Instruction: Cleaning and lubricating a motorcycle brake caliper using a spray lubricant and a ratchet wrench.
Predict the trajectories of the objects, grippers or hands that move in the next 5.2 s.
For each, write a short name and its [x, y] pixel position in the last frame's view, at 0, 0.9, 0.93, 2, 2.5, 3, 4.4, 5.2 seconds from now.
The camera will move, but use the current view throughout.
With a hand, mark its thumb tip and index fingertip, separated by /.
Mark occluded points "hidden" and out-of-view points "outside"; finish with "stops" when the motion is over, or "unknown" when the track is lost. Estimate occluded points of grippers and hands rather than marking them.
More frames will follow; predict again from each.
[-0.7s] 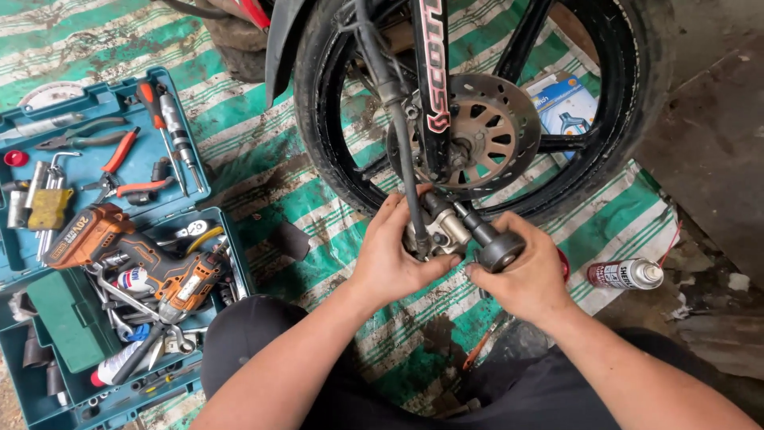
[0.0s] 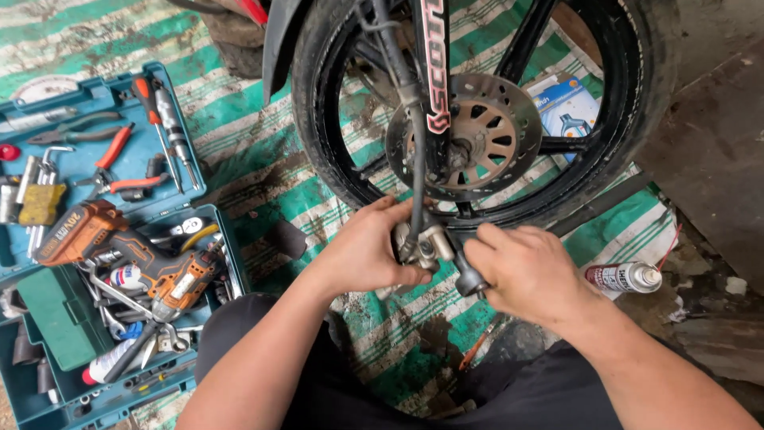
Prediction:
silver brake caliper with hose: [421, 244] [426, 233] [426, 231] [433, 221] [424, 233] [441, 213] [437, 233] [441, 244]
black ratchet wrench with socket: [475, 275] [484, 259] [485, 258] [497, 242] [486, 261] [502, 224] [495, 255] [503, 282]
left hand: [427, 283]/[428, 204] [437, 273]/[432, 188] [440, 271]/[432, 185] [455, 256]/[425, 174] [438, 273]/[429, 189] [469, 246]/[428, 168] [453, 268]/[432, 188] [457, 281]/[449, 189]
right hand: [491, 281]/[481, 263] [491, 264]/[490, 253] [488, 262]/[490, 253] [466, 263]/[489, 241] [491, 277]/[488, 252] [467, 255]/[488, 233] [489, 268]/[497, 242] [474, 267]/[498, 268]

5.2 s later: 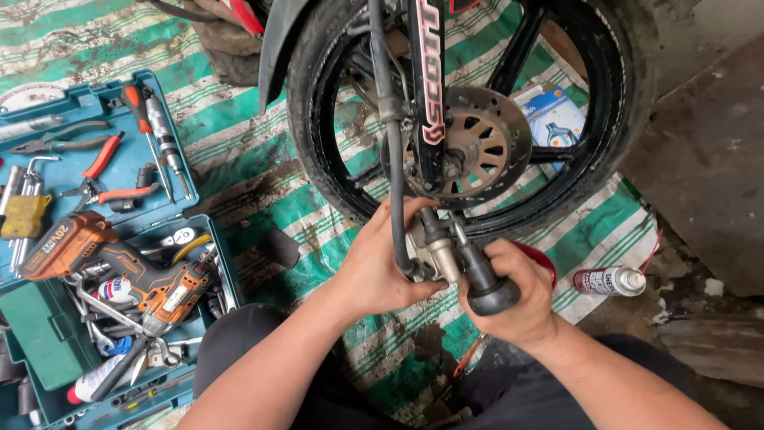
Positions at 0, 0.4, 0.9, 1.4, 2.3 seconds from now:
silver brake caliper with hose: [430, 253] [433, 247] [435, 230] [425, 230] [427, 217]
black ratchet wrench with socket: [491, 290] [483, 292] [490, 274] [477, 258] [475, 233]
left hand: [446, 290]/[437, 200] [417, 260]/[435, 199] [423, 244]/[428, 186] [432, 264]/[418, 194] [436, 229]/[419, 199]
right hand: [462, 276]/[486, 276] [460, 281]/[485, 268] [456, 282]/[481, 254] [446, 275]/[470, 251] [445, 253]/[468, 230]

